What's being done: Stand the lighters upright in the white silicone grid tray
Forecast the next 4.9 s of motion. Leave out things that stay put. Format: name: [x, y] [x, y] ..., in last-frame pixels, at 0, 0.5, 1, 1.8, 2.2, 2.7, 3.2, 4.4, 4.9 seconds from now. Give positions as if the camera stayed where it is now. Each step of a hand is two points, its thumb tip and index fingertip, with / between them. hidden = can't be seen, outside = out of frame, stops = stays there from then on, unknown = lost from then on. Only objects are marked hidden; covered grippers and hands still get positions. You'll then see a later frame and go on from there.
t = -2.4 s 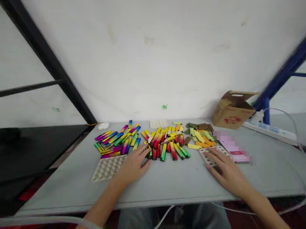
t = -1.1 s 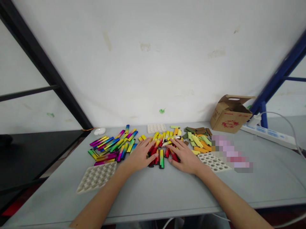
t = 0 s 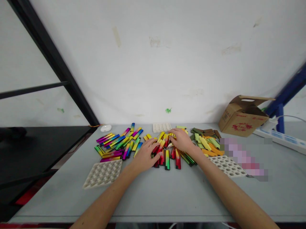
white silicone grid tray: [162, 127] [161, 127] [168, 127] [172, 172] [172, 170] [170, 172] [169, 169] [167, 156] [167, 155]
red and gold lighter: [177, 159] [177, 159] [177, 159] [177, 159] [177, 159] [177, 159] [180, 150] [181, 136] [181, 128]
left hand: [161, 152]/[161, 145] [167, 178]/[169, 150] [166, 163]/[166, 146] [160, 181]/[167, 165] [160, 181]/[165, 161] [159, 185]/[165, 164] [158, 181]/[165, 161] [158, 165]/[166, 150] [159, 163]/[165, 149]
right hand: [170, 136]/[167, 133] [165, 130]/[164, 128] [178, 134]/[174, 131] [178, 183]/[172, 161] [177, 182]/[173, 159] [184, 150]/[170, 151] [176, 151]/[171, 151] [178, 137]/[178, 138] [178, 131]/[177, 128]

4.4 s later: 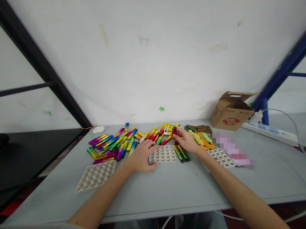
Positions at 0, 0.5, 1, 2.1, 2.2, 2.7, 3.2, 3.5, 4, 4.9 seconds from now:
red and gold lighter: [175, 134] [174, 125] [174, 134] [179, 140] [176, 141] [177, 140] [177, 140] [176, 141] [176, 140] [173, 138]
left hand: [154, 164]/[161, 148] [155, 161]/[161, 147] [156, 161]/[158, 147] [154, 159]/[153, 145] stops
right hand: [173, 135]/[172, 135] [172, 129]/[171, 126] [177, 122]/[171, 133] [177, 130]/[179, 141] [175, 131]/[177, 142] [175, 131]/[177, 142] [175, 132]/[177, 141] [175, 131]/[177, 142] [174, 133]/[176, 142] [174, 134]/[171, 135]

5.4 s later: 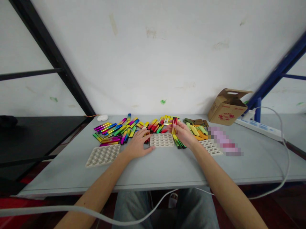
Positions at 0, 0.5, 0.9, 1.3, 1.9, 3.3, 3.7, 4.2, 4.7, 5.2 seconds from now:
red and gold lighter: [174, 126] [177, 125] [172, 126] [171, 130] stops
red and gold lighter: hidden hidden hidden hidden hidden [175, 131] [175, 129] [182, 123] [183, 124] [179, 126]
right hand: [172, 125]/[170, 122] [175, 121]/[172, 122] [169, 127]/[167, 125] [169, 131]/[168, 130] [169, 132]/[168, 132] [179, 130]/[172, 130] [177, 130]/[172, 130] [178, 118]/[179, 120] [182, 117]/[177, 119] [178, 118]/[182, 130]

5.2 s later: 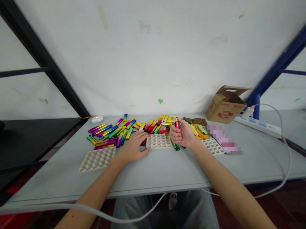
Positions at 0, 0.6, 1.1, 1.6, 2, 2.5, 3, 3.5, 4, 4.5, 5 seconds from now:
red and gold lighter: [177, 127] [169, 132] [168, 131] [171, 132] [170, 132] [169, 132] [172, 133] [171, 134] stops
left hand: [150, 149]/[151, 136] [150, 149]/[152, 137] [150, 149]/[151, 136] [150, 148]/[152, 137] [150, 149]/[151, 137] [150, 149]/[151, 137] [162, 137]/[162, 136] [167, 134]/[168, 133] [166, 132]/[166, 131] [166, 133]/[166, 133] [166, 133]/[167, 134]
right hand: [176, 118]/[180, 131] [169, 123]/[171, 136] [168, 122]/[167, 134] [169, 125]/[173, 136] [167, 127]/[172, 137] [168, 126]/[171, 138] [168, 127]/[175, 141] [167, 125]/[171, 140] [166, 127]/[169, 139] stops

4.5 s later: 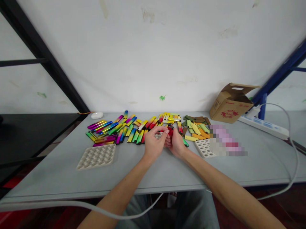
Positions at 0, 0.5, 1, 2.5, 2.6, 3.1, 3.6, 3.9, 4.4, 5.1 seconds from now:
red and gold lighter: [171, 133] [171, 133] [171, 132] [171, 129] [172, 129] [171, 128] [183, 122] [175, 127] [179, 125] [173, 128]
left hand: [167, 131]/[168, 131] [167, 131]/[169, 132] [167, 130]/[168, 130] [146, 125]/[146, 125] [146, 125]/[146, 125] [146, 125]/[146, 126] [149, 133]/[150, 133] [156, 143]/[157, 134] stops
right hand: [168, 124]/[171, 136] [168, 125]/[171, 136] [167, 125]/[170, 137] [171, 123]/[172, 134] [171, 123]/[172, 134] [174, 121]/[169, 130] [180, 117]/[176, 119] [172, 130]/[170, 126] [176, 120]/[175, 125] [172, 131]/[171, 127]

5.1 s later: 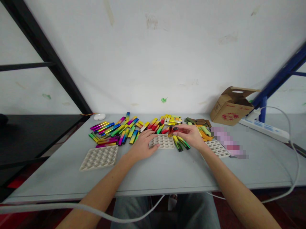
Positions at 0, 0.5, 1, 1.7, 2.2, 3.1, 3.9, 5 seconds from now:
green and gold lighter: [177, 144] [177, 144] [177, 144] [177, 144] [177, 144] [177, 144] [176, 145] [185, 125]
left hand: [158, 144]/[159, 136] [158, 145]/[159, 137] [158, 145]/[159, 137] [158, 145]/[159, 137] [168, 141]/[171, 127] [169, 140]/[173, 127] [155, 140]/[157, 131] [152, 136]/[154, 131]
right hand: [173, 133]/[173, 129] [170, 135]/[172, 128] [171, 132]/[171, 127] [171, 134]/[169, 131] [171, 135]/[169, 131] [171, 135]/[168, 132] [175, 148]/[172, 138] [183, 121]/[181, 122]

